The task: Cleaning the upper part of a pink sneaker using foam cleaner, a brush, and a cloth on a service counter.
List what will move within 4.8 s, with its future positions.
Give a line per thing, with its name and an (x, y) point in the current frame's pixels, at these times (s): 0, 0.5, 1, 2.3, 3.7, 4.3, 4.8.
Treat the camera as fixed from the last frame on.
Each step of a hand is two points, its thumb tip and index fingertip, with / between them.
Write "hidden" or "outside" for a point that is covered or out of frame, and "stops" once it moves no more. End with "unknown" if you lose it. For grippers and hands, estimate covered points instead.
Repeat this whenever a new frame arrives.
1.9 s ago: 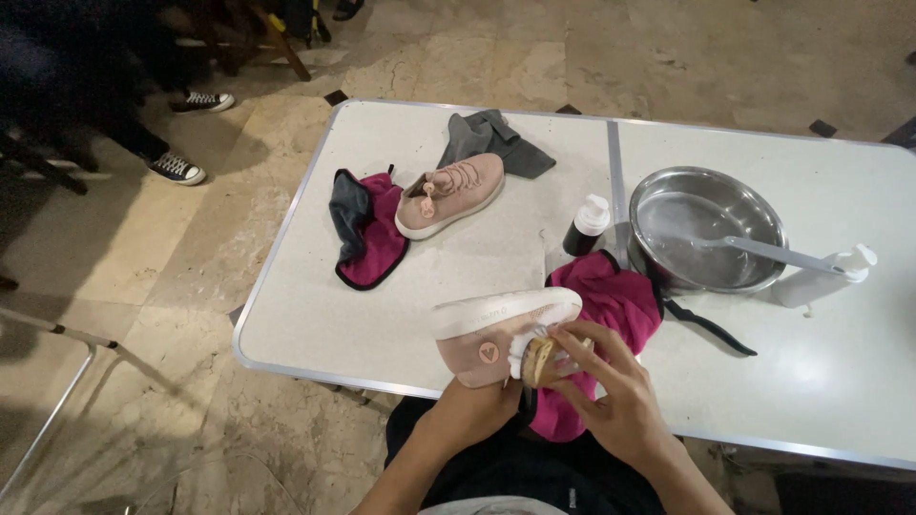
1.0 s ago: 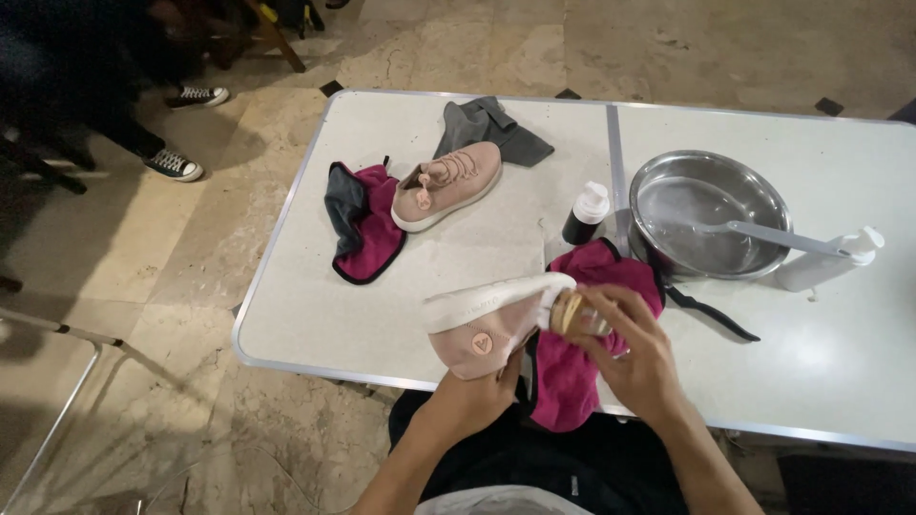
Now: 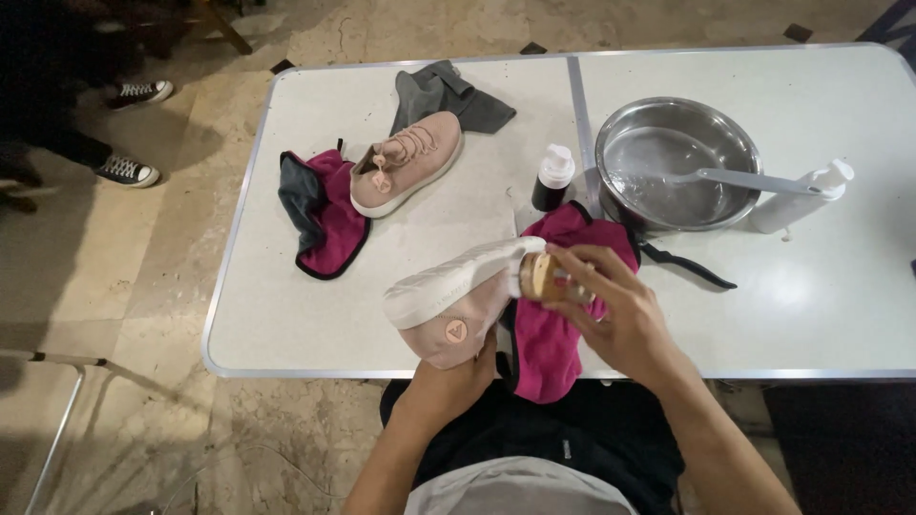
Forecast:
pink sneaker: (458, 302) (460, 303) (456, 303) (460, 294) (447, 307) (437, 305) (441, 294)
wooden scrub brush: (547, 278) (515, 307) (522, 302) (513, 291) (549, 267) (670, 295) (681, 296)
left hand: (495, 330)/(499, 328) (493, 327)/(496, 328) (490, 328)/(495, 331) (511, 356)/(512, 334) (497, 358)/(486, 327) (469, 354)/(432, 380) (460, 334)/(440, 362)
right hand: (546, 310)/(544, 261) (527, 329)/(523, 277) (533, 326)/(528, 276) (523, 309)/(530, 260) (550, 294)/(540, 255) (675, 295)/(675, 271) (628, 313)/(635, 291)

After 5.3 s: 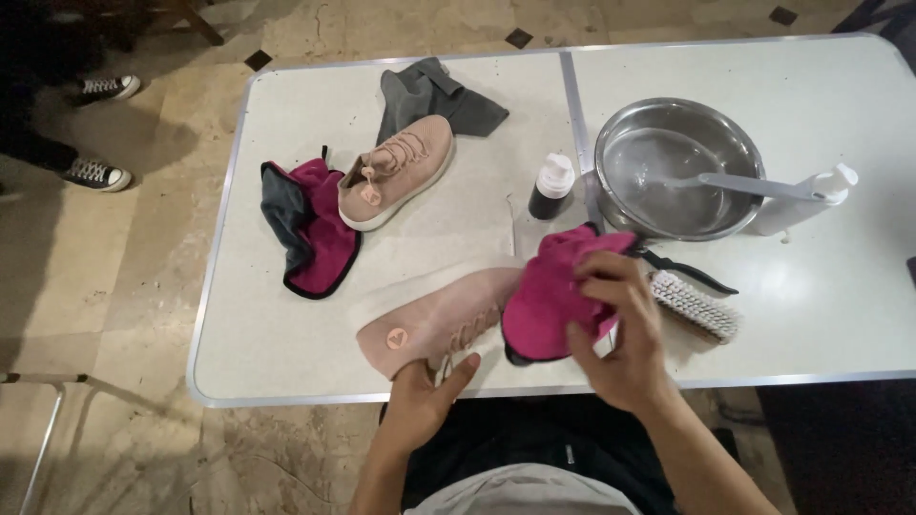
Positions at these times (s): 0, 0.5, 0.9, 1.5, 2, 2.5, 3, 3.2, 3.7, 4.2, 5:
pink sneaker: (434, 318) (432, 345) (440, 342) (433, 355) (433, 354) (447, 343) (444, 356) (447, 363) (445, 360) (418, 338) (449, 290)
magenta and grey cloth: (558, 296) (511, 319) (527, 297) (473, 316) (482, 308) (502, 295) (498, 299) (518, 295) (520, 300) (568, 305) (544, 296)
left hand: (475, 354)/(473, 331) (499, 376)/(495, 358) (493, 389)/(488, 348) (489, 384)/(493, 357) (480, 376)/(483, 347) (481, 368)/(497, 354) (488, 377)/(503, 353) (501, 377)/(510, 354) (498, 388)/(496, 355) (426, 379)/(420, 399) (445, 340)/(447, 306)
right hand: (570, 315)/(576, 295) (496, 279)/(492, 268) (527, 258)/(510, 243) (471, 296)/(466, 272) (496, 287)/(493, 283) (521, 277)/(511, 269) (500, 293)/(491, 282) (470, 340)/(465, 329) (494, 345)/(478, 331) (530, 290)/(526, 276) (537, 270)/(565, 219)

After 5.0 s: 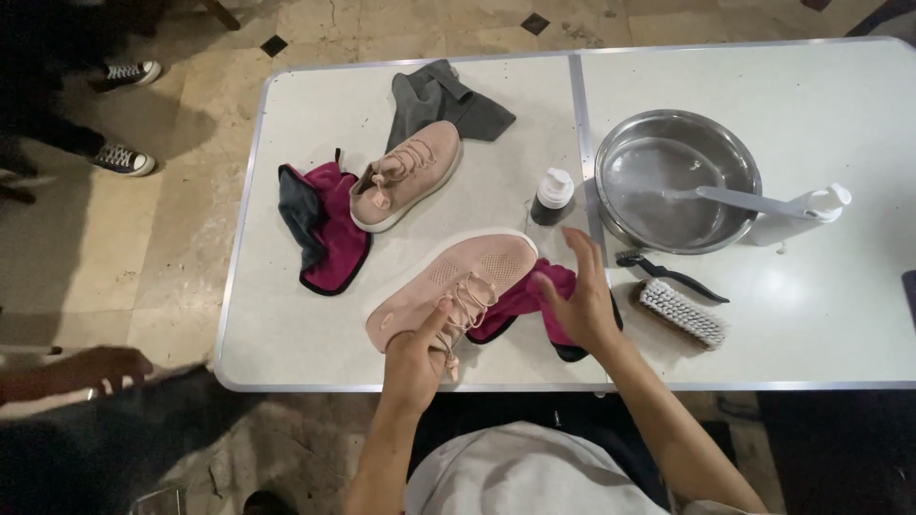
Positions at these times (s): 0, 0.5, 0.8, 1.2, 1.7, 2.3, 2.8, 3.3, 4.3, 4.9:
pink sneaker: (451, 292) (446, 295) (459, 288) (461, 274) (460, 271) (454, 270) (454, 272) (433, 283) (533, 310) (532, 304)
wooden scrub brush: (678, 313) (678, 313) (678, 313) (678, 313) (678, 313) (678, 313) (678, 313) (678, 313) (707, 298) (649, 181)
magenta and grey cloth: (537, 305) (537, 305) (537, 305) (537, 305) (537, 305) (537, 305) (537, 305) (509, 278) (456, 248) (456, 248)
black foam bottle with white pump: (551, 197) (554, 185) (557, 194) (569, 206) (524, 262) (558, 216) stops
left hand: (446, 338)/(448, 307) (433, 300)/(449, 324) (436, 299)/(450, 316) (433, 296)/(445, 296) (437, 266)/(460, 252) (422, 279)/(449, 273) (411, 283)/(447, 284) (384, 307)/(420, 298) (514, 301)/(522, 306) (520, 292)/(525, 301)
right hand: (533, 277)/(561, 230) (537, 199)/(572, 156) (537, 203)/(570, 169) (539, 218)/(579, 173) (510, 277)/(495, 225) (534, 223)/(556, 168) (537, 226)/(588, 169) (515, 258)/(521, 237) (703, 318)/(728, 287) (641, 195)/(658, 180)

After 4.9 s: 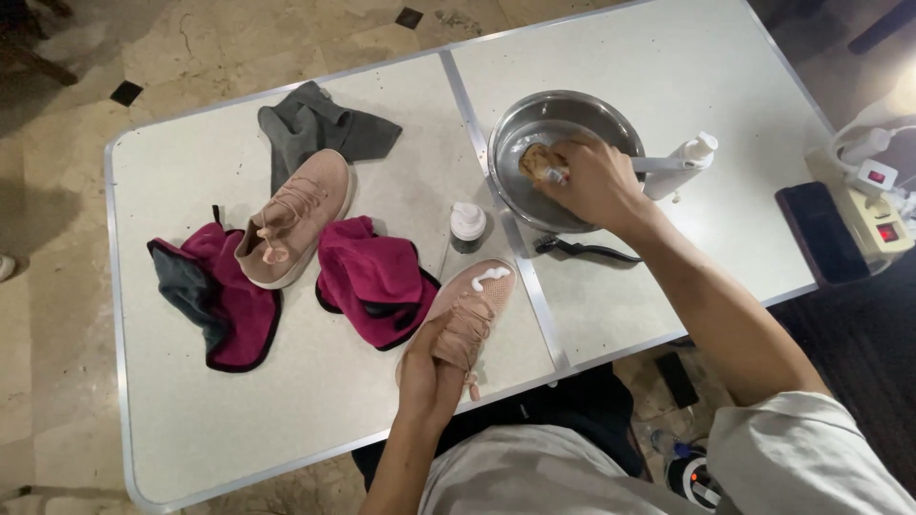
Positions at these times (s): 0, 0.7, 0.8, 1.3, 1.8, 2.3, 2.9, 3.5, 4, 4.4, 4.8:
pink sneaker: (465, 322) (463, 322) (465, 322) (458, 333) (462, 339) (465, 349) (460, 359) (471, 355) (469, 338) (472, 326) (467, 324)
wooden scrub brush: (545, 166) (565, 165) (569, 161) (492, 306) (507, 300) (502, 307) (492, 320) (527, 301) (516, 324) (550, 291) (527, 326)
left hand: (449, 313)/(457, 321) (453, 319)/(467, 321) (456, 321)/(469, 326) (471, 329)/(489, 369) (478, 336)/(486, 384) (490, 343)/(496, 391) (498, 346)/(485, 386) (470, 330)/(493, 370) (412, 327)/(479, 324) (396, 335)/(456, 319) (399, 330)/(460, 315)
right hand: (542, 182)/(553, 163) (547, 167)/(560, 133) (552, 170)/(566, 130) (500, 307)/(500, 275) (508, 308)/(511, 271) (502, 315)/(502, 276) (488, 341)/(484, 301) (518, 316)/(517, 275) (520, 328)/(521, 289) (524, 314)/(533, 276) (512, 329)/(521, 293)

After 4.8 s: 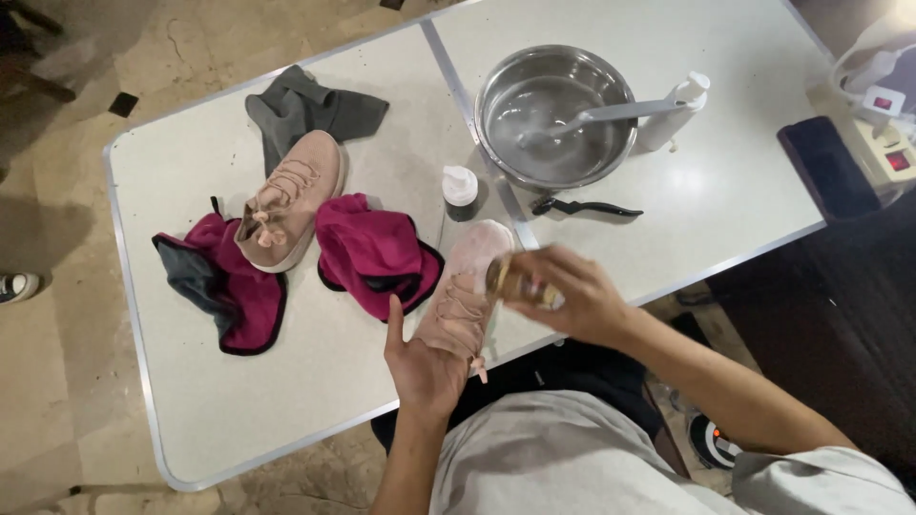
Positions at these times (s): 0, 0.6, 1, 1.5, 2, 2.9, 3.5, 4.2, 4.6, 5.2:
pink sneaker: (465, 290) (487, 302) (489, 315) (490, 321) (493, 317) (496, 312) (494, 316) (492, 330) (478, 325) (467, 295)
wooden scrub brush: (521, 283) (537, 256) (525, 284) (511, 268) (512, 263) (528, 233) (527, 234) (514, 255) (509, 299) (515, 303)
left hand: (398, 300)/(458, 284) (439, 300)/(497, 297) (468, 307)/(514, 316) (463, 311)/(513, 336) (467, 310)/(514, 316) (470, 322)/(510, 332) (462, 301)/(513, 327) (492, 324)/(516, 372) (437, 301)/(500, 311) (394, 298)/(455, 291)
right hand: (509, 291)/(515, 254) (522, 277)/(523, 242) (526, 286)/(517, 249) (511, 278)/(506, 242) (515, 284)/(506, 244) (527, 258)/(524, 218) (519, 272)/(514, 235) (506, 279)/(502, 252) (515, 301)/(501, 260) (511, 310)/(510, 268)

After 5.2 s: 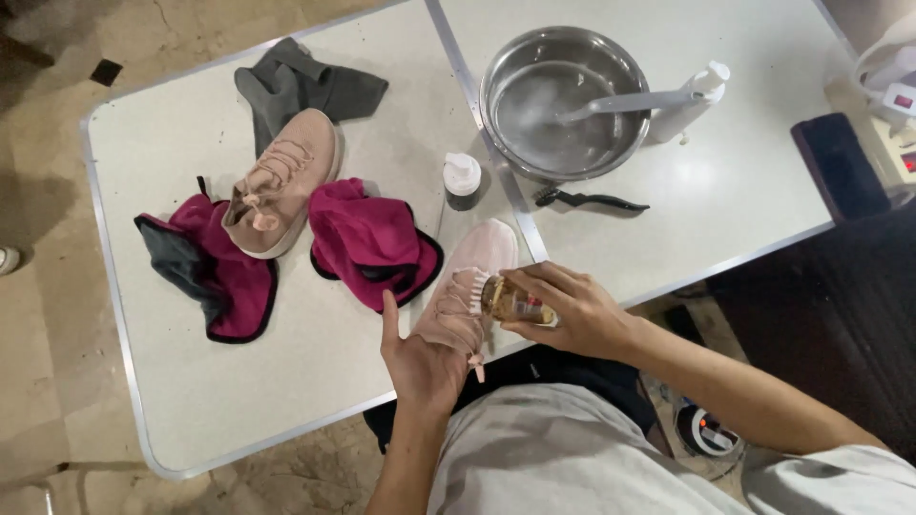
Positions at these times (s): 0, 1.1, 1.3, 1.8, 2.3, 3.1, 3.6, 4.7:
pink sneaker: (464, 290) (483, 302) (479, 309) (478, 316) (470, 316) (415, 323) (283, 372) (351, 381)
wooden scrub brush: (514, 300) (528, 253) (515, 279) (505, 287) (507, 289) (536, 231) (533, 248) (533, 248)
magenta and grey cloth: (374, 245) (374, 245) (374, 245) (374, 245) (374, 245) (374, 245) (335, 256) (318, 304)
left hand: (388, 292)/(450, 285) (437, 306)/(495, 292) (464, 315)/(508, 317) (475, 359)/(496, 366) (485, 328)/(514, 369) (344, 362)/(419, 322) (230, 456)/(276, 375) (360, 378)/(383, 338)
right hand: (509, 307)/(509, 264) (519, 280)/(512, 233) (517, 295)/(507, 251) (505, 300)/(486, 255) (509, 288)/(490, 250) (531, 252)/(532, 205) (351, 231)/(356, 225) (309, 340)/(302, 330)

